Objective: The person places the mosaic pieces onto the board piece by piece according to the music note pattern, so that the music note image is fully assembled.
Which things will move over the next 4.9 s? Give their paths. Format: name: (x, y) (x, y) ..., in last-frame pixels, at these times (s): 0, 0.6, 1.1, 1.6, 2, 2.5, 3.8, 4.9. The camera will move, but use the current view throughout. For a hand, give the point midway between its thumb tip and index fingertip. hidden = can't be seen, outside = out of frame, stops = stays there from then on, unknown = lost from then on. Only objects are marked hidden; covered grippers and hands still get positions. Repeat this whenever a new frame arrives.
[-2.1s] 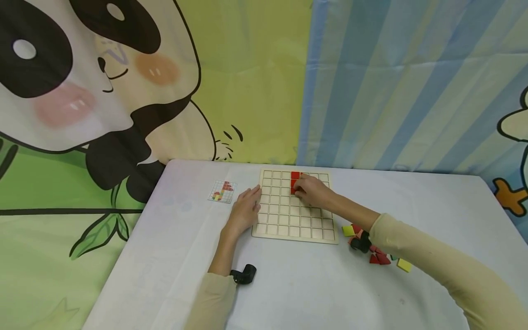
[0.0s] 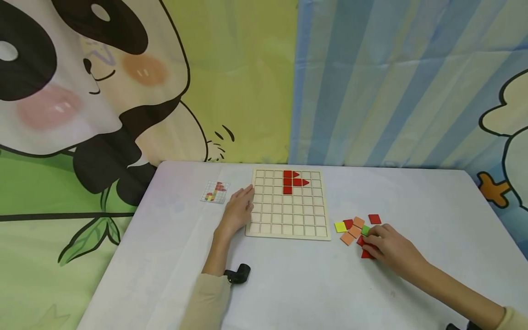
red square tile: (361, 241) (362, 243) (362, 244) (335, 228) (311, 207) (300, 192) stops
right hand: (364, 250) (365, 250) (362, 252) (336, 234) (311, 211) (298, 195) (297, 198) (380, 226)

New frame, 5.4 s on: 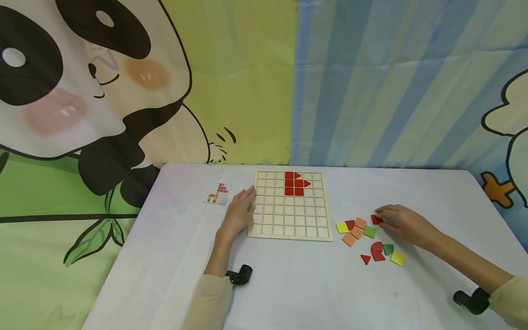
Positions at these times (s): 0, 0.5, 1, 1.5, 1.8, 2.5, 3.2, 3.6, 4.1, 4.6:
red square tile: (376, 219) (364, 208) (321, 203) (310, 194) stops
right hand: (377, 224) (364, 216) (321, 208) (308, 196) (308, 196) (308, 193) (342, 229) (364, 262) (363, 264) (354, 261)

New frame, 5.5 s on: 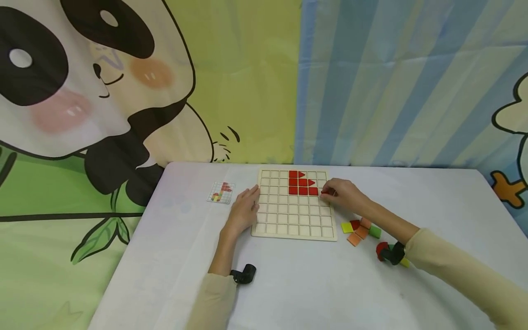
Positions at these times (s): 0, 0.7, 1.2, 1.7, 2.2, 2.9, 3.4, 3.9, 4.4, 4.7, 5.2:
orange square tile: (365, 223) (365, 223) (365, 223) (365, 223) (365, 223) (365, 223) (365, 223) (366, 223) (369, 217) (370, 217) (369, 212)
right hand: (321, 197) (317, 193) (318, 193) (318, 194) (320, 194) (352, 213) (378, 237) (371, 238) (372, 230) (371, 227) (369, 220)

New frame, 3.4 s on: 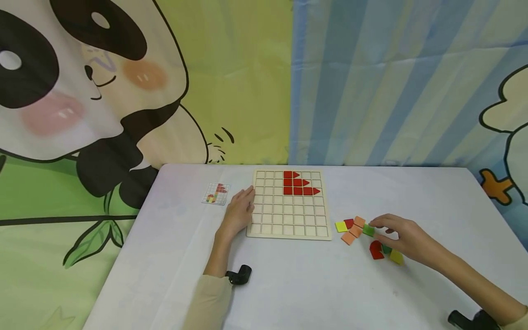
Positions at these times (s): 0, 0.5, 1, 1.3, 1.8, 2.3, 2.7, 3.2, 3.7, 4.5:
orange square tile: (359, 221) (360, 221) (363, 216) (364, 216) (362, 210) (332, 206) (289, 204) (287, 199) stops
right hand: (371, 235) (365, 237) (365, 229) (365, 226) (362, 219) (330, 213) (287, 208) (284, 203) (285, 209) (362, 229)

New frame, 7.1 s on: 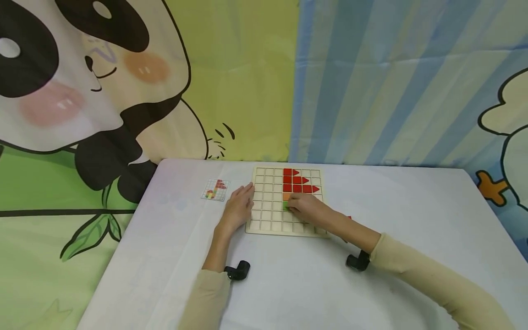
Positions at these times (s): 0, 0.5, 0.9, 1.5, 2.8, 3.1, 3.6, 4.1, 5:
orange square tile: (353, 230) (353, 230) (353, 230) (354, 229) (295, 224) (286, 217) stops
right hand: (287, 211) (333, 218) (365, 229) (360, 236) (293, 228) (283, 223) (284, 219) (296, 221) (344, 223)

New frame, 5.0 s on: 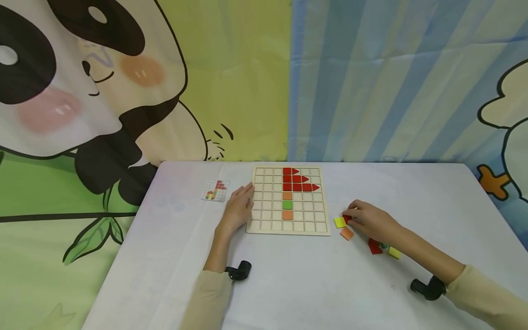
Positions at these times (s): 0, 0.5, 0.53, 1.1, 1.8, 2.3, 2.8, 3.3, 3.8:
red quarter-circle tile: (346, 218) (345, 213) (343, 213) (292, 224) (289, 226) stops
right hand: (344, 221) (343, 217) (341, 216) (293, 226) (288, 227) stops

